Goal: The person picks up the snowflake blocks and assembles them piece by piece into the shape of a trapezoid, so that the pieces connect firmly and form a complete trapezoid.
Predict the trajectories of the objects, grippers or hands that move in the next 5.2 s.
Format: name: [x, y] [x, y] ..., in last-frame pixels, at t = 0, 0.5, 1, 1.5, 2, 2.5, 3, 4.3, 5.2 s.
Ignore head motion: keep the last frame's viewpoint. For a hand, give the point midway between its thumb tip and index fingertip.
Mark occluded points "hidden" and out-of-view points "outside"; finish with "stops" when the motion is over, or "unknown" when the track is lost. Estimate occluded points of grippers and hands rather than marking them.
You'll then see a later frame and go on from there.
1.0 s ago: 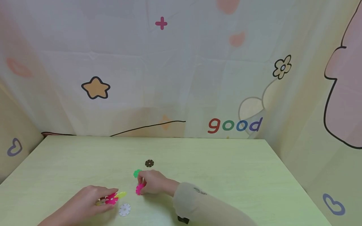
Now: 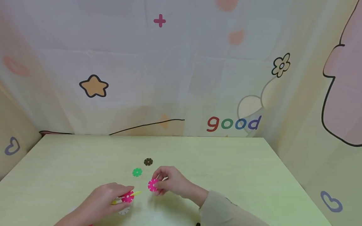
multicolored snowflake block chain: [127, 198] [130, 198] [132, 199] [134, 199] [137, 198] [137, 199] [136, 200] [110, 202] [96, 197]
pink snowflake block: [153, 185] [151, 189] [150, 192] [153, 192] [154, 190] [153, 191] [152, 195] [119, 199] [105, 194]
left hand: [139, 191] [141, 192] [143, 193] [146, 194] [148, 194] [149, 190] [150, 191] [127, 195] [114, 192]
right hand: [158, 179] [156, 182] [155, 184] [158, 185] [159, 182] [158, 182] [158, 186] [144, 191] [131, 202]

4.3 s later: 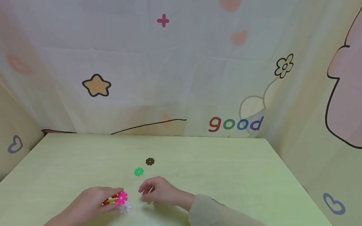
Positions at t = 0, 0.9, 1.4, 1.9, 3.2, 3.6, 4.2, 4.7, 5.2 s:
multicolored snowflake block chain: [112, 201] [98, 196] [103, 198] [116, 197] [136, 189] [134, 195] [126, 202] [138, 203] [146, 207]
pink snowflake block: [121, 198] [107, 193] [112, 194] [125, 194] [145, 184] [145, 180] [140, 173] [140, 177] [145, 180]
white snowflake block: [126, 208] [125, 208] [130, 208] [140, 204] [155, 187] [155, 185] [156, 184] [155, 185] [153, 187]
left hand: [129, 194] [116, 191] [120, 192] [132, 190] [150, 181] [148, 177] [144, 172] [146, 174] [153, 177]
right hand: [146, 191] [132, 202] [139, 201] [147, 196] [160, 182] [161, 179] [161, 178] [159, 179] [159, 181]

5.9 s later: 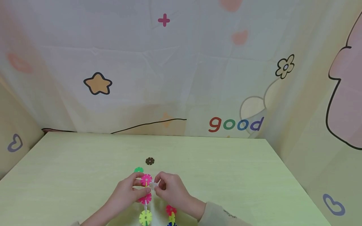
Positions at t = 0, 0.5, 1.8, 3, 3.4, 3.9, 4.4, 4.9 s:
multicolored snowflake block chain: [150, 208] [150, 208] [152, 208] [148, 210] [138, 208] stops
pink snowflake block: [147, 180] [146, 179] [147, 179] [138, 188] [128, 186] stops
white snowflake block: [153, 185] [153, 186] [152, 186] [145, 193] [134, 191] stops
brown snowflake block: [150, 161] [150, 161] [150, 161] [150, 161] [150, 161] [150, 161] [151, 162] [157, 169]
left hand: [155, 178] [155, 177] [156, 177] [149, 183] [140, 181] [140, 182] stops
right hand: [159, 182] [159, 183] [158, 183] [160, 181] [158, 159] [155, 156] [156, 160] [163, 164]

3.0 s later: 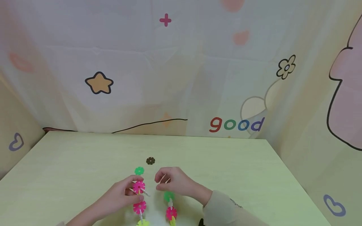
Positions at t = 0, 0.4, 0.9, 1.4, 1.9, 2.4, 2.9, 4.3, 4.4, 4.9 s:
multicolored snowflake block chain: [148, 209] [138, 207] [138, 207] [138, 207] [137, 208] [138, 207] [139, 205] stops
pink snowflake block: [139, 187] [129, 186] [129, 186] [129, 186] [127, 187] [127, 187] [130, 184] stops
white snowflake block: [145, 193] [134, 191] [135, 191] [135, 192] [133, 192] [134, 192] [137, 190] [141, 188] stops
brown snowflake block: [150, 161] [150, 161] [150, 160] [151, 162] [158, 169] [167, 170] [161, 177] [149, 190] stops
left hand: [150, 182] [141, 180] [140, 181] [140, 181] [139, 183] [139, 180] [141, 177] [144, 177] stops
right hand: [160, 180] [158, 158] [155, 156] [156, 159] [164, 163] [172, 166] [167, 172] [156, 183] stops

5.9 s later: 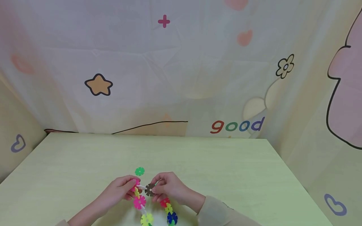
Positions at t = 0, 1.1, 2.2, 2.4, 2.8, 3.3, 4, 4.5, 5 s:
multicolored snowflake block chain: [147, 207] [135, 211] [140, 208] [140, 209] [141, 213] [142, 219] [133, 220] [131, 215] [135, 213]
pink snowflake block: [135, 183] [132, 191] [133, 185] [133, 187] [133, 192] [124, 204] [113, 208] [112, 203] [118, 195]
white snowflake block: [142, 187] [140, 198] [140, 190] [141, 192] [140, 197] [134, 209] [122, 213] [121, 208] [127, 199]
brown snowflake block: [150, 190] [148, 203] [147, 194] [148, 195] [149, 199] [141, 211] [130, 215] [129, 210] [135, 201]
green snowflake block: [140, 171] [140, 171] [140, 171] [140, 171] [140, 171] [140, 171] [139, 173] [140, 171] [152, 174]
left hand: [146, 176] [146, 186] [148, 179] [148, 181] [151, 189] [146, 203] [135, 205] [134, 200] [139, 192]
right hand: [156, 183] [153, 196] [153, 188] [153, 188] [154, 192] [156, 185] [144, 168] [146, 168] [158, 169]

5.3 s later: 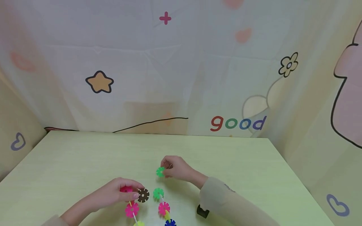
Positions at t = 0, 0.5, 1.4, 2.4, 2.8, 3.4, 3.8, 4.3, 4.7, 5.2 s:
multicolored snowflake block chain: [144, 210] [152, 207] [153, 207] [155, 209] [154, 209] [155, 212] [156, 210] [158, 209] stops
pink snowflake block: [127, 190] [133, 185] [134, 184] [135, 183] [133, 183] hidden hidden hidden hidden hidden
brown snowflake block: [143, 195] [147, 189] [149, 188] [149, 186] [148, 188] stops
green snowflake block: [161, 172] [164, 181] [160, 189] [158, 185] [156, 185] [155, 188] stops
left hand: [146, 187] [151, 182] [153, 181] [154, 178] [153, 181] [158, 187] stops
right hand: [166, 168] [170, 176] [165, 185] [162, 184] [162, 185] [161, 186] [165, 182] [166, 172] stops

